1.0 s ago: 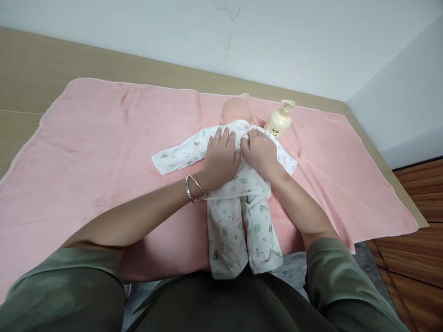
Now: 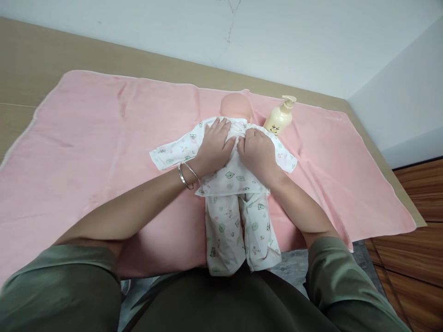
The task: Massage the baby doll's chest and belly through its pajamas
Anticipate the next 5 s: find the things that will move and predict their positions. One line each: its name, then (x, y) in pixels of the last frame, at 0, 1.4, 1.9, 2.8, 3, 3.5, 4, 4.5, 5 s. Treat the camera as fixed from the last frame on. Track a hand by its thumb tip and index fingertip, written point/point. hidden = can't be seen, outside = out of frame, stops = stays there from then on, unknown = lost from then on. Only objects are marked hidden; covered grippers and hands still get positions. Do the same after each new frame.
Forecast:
left hand: (235, 139)/(234, 125) (234, 144)/(234, 131) (237, 148)/(238, 135) (233, 138)/(231, 133) (234, 137)/(232, 130) (235, 138)/(235, 129) (232, 138)/(233, 127) (232, 139)/(232, 126) (253, 123)/(256, 132)
right hand: (243, 137)/(245, 137) (242, 138)/(243, 133) (243, 135)/(244, 129) (239, 138)/(242, 129) (239, 139)/(242, 128) (246, 133)/(240, 117) (244, 137)/(239, 122) (238, 139)/(234, 125) (257, 119)/(247, 107)

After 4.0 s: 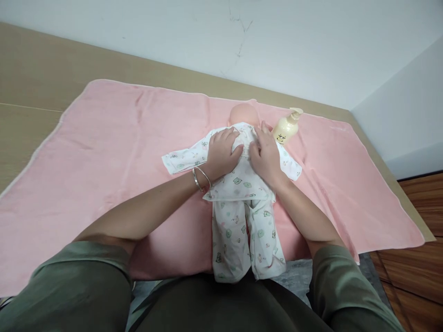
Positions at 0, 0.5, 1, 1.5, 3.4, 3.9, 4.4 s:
left hand: (240, 146)/(241, 135) (240, 146)/(240, 134) (262, 133)/(264, 141) (274, 98)/(281, 108) unknown
right hand: (252, 145)/(248, 130) (246, 147)/(242, 134) (266, 129)/(256, 118) (283, 124)/(283, 107) unknown

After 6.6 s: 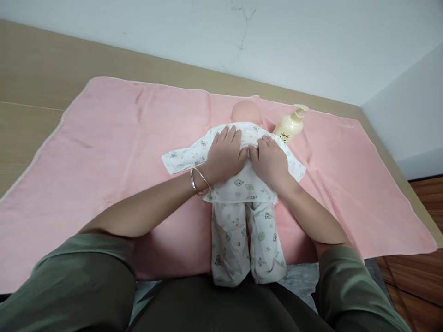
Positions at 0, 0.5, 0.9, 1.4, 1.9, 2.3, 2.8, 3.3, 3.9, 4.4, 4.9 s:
right hand: (250, 146)/(255, 143) (249, 142)/(255, 133) (246, 146)/(253, 140) (251, 145)/(252, 138) (248, 146)/(249, 129) (248, 146)/(249, 129) (249, 144)/(251, 129) (251, 142)/(250, 135) (251, 142)/(248, 134) (250, 146)/(246, 136) (247, 149)/(245, 136)

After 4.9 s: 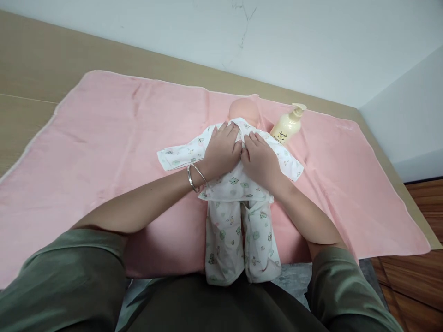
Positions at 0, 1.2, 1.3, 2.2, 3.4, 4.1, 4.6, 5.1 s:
right hand: (245, 148)/(244, 135) (249, 140)/(249, 135) (250, 140)/(249, 131) (248, 140)/(250, 128) (248, 143)/(249, 127) stops

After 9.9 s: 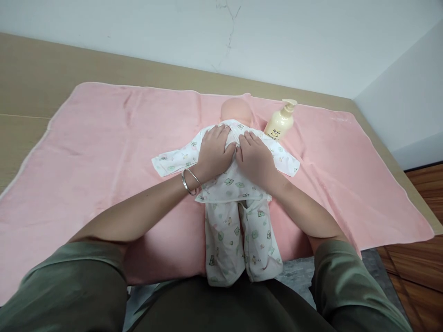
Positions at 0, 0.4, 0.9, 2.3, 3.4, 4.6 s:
left hand: (232, 143)/(232, 129) (235, 147)/(237, 136) (233, 141)/(230, 130) (237, 148)/(233, 139) (231, 142)/(232, 129) (230, 139)/(231, 129)
right hand: (239, 146)/(239, 135) (240, 142)/(241, 127) (239, 148)/(239, 147) (241, 140)/(245, 139) (244, 138)/(245, 123) (238, 147)/(235, 133)

